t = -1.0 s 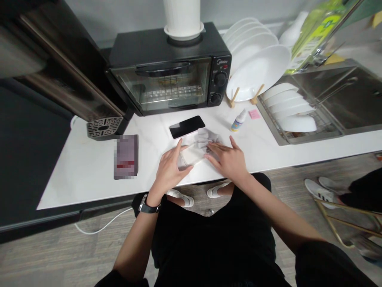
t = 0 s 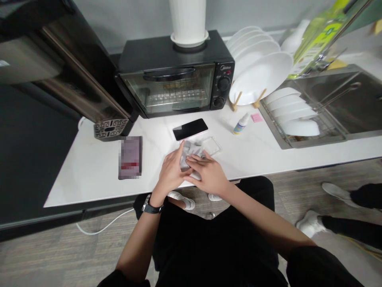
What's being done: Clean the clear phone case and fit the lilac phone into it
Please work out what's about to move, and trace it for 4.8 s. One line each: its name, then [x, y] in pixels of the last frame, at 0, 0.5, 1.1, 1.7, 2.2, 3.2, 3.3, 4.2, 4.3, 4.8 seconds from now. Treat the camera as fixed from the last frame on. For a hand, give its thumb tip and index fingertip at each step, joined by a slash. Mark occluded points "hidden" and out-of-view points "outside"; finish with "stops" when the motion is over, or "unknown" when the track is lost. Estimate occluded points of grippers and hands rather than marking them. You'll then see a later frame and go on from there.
grey cleaning cloth: [192, 155] [202, 148] [203, 145] [203, 148] [202, 152] [195, 151] [196, 154] [201, 148] [195, 155] [202, 148]
clear phone case: [204, 150] [195, 154] [196, 154] [194, 155] [193, 156] [204, 151] [204, 150] [194, 156] [202, 151] [195, 156]
right hand: [184, 176]/[185, 161] [201, 158]/[203, 147] [204, 160]/[205, 149] [207, 163]/[206, 154] [201, 171]/[199, 161] [185, 178]/[187, 161] [190, 182]/[189, 167] [199, 165]/[201, 150] [187, 175]/[189, 157] [196, 167]/[199, 150]

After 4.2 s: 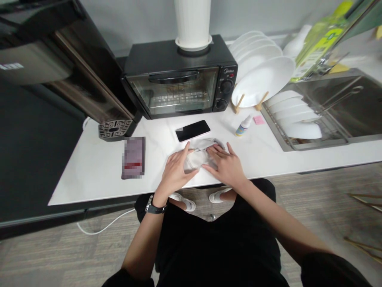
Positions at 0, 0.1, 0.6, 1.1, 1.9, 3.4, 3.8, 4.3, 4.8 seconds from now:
grey cleaning cloth: [204, 149] [198, 156] [205, 148] [199, 154] [199, 157] [211, 156] [207, 154] [197, 158] [192, 159]
clear phone case: [197, 157] [205, 152] [198, 157] [206, 152] [206, 154] [199, 158] [197, 158] [203, 156] [205, 154]
right hand: [202, 166]/[204, 151] [190, 175]/[192, 158] [199, 168]/[202, 150] [200, 177]/[196, 159] [189, 174]/[190, 158] [204, 176]/[207, 161] [202, 168]/[202, 154] [190, 173]/[190, 158] [186, 181]/[186, 165]

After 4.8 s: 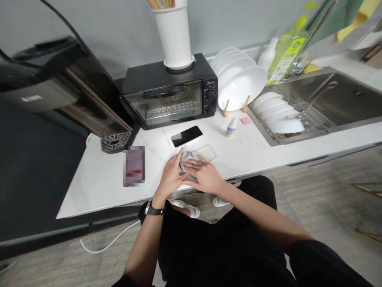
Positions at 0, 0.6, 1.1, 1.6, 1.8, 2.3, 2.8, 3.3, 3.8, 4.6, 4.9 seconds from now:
grey cleaning cloth: [188, 162] [191, 161] [205, 153] [246, 147] [230, 144] [187, 168] [191, 166] [199, 162] [208, 156] [200, 162] [192, 167]
left hand: [191, 171]/[183, 147] [191, 170]/[184, 147] [191, 171]/[184, 149] [191, 164]/[185, 158] [192, 164]/[192, 161] [188, 169]/[190, 175] [187, 169]/[189, 176] [190, 167]/[192, 172] [192, 166]/[195, 166] [191, 167]/[192, 170] [192, 169]/[191, 169]
right hand: [184, 182]/[183, 168] [188, 180]/[187, 169] [213, 155]/[210, 158] [255, 144]/[249, 148] [234, 150]/[229, 156] [193, 173]/[184, 163] [191, 178]/[182, 164] [196, 173]/[195, 152] [204, 164]/[207, 142] [193, 175]/[195, 151] [192, 182]/[188, 160]

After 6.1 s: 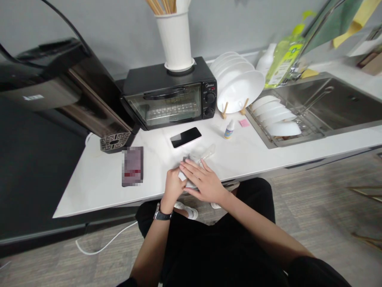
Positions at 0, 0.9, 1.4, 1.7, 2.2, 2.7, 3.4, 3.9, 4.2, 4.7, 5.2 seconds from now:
grey cleaning cloth: [187, 173] [208, 156] [195, 166] [200, 162] [204, 157] [188, 169] [194, 166] [183, 171] [203, 157] [198, 160] [186, 169]
left hand: [186, 174]/[187, 177] [190, 170]/[195, 170] [187, 172]/[191, 176] [189, 170]/[193, 170] [190, 169]/[194, 168] [188, 170]/[189, 172] [185, 171]/[190, 173] [184, 173]/[188, 175] [189, 169]/[195, 165] [188, 169]/[192, 171] [185, 173]/[189, 174]
right hand: [184, 191]/[180, 167] [206, 165]/[206, 144] [196, 177]/[192, 157] [196, 172]/[200, 149] [203, 166]/[205, 144] [189, 184]/[186, 161] [194, 178]/[191, 156] [181, 194]/[179, 169] [200, 165]/[207, 142] [197, 173]/[198, 150] [185, 187]/[183, 163]

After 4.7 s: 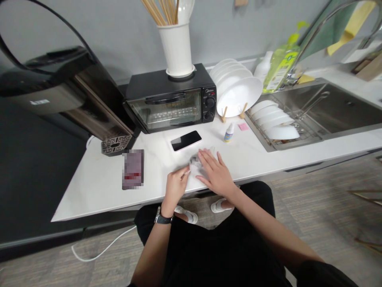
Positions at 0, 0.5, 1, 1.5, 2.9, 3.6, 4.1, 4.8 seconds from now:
grey cleaning cloth: [198, 163] [186, 171] [185, 170] [187, 170] [186, 168] [193, 162] [197, 156] [196, 156]
left hand: [188, 172]/[192, 174] [185, 175]/[189, 176] [184, 177]/[189, 176] [185, 174]/[190, 175] [186, 173]/[189, 178] [191, 163]/[190, 163] [193, 160]/[198, 160] [193, 158]/[198, 163]
right hand: [197, 176]/[198, 152] [185, 190]/[184, 165] [176, 200]/[178, 171] [179, 194]/[186, 166] [183, 189]/[183, 163] [203, 163]/[197, 156] [201, 168]/[191, 154] [201, 166]/[191, 156]

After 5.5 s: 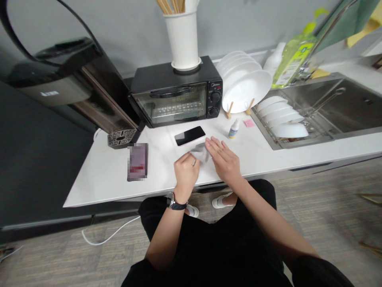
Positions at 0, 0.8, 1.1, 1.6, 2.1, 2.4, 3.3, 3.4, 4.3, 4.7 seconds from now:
grey cleaning cloth: [201, 152] [199, 159] [206, 152] [199, 156] [196, 154] [194, 153] [202, 155] [205, 151] [220, 147] [221, 145]
clear phone case: [197, 154] hidden hidden hidden hidden hidden [201, 152] [202, 154] [203, 159] [205, 158]
left hand: [197, 157]/[198, 165] [197, 160]/[201, 166] [198, 158]/[201, 165] [196, 159]/[201, 164] [194, 156]/[199, 160] [195, 155]/[200, 158] [196, 156]/[200, 162] [197, 156]/[201, 162] [194, 165]/[194, 164] [196, 164]/[198, 163]
right hand: [214, 156]/[205, 144] [206, 167]/[199, 154] [216, 158]/[211, 143] [211, 160]/[205, 147] [211, 157]/[200, 145] [207, 158]/[195, 146] [213, 160]/[203, 148] [216, 159]/[208, 146] [224, 151]/[223, 150] [226, 151]/[223, 146]

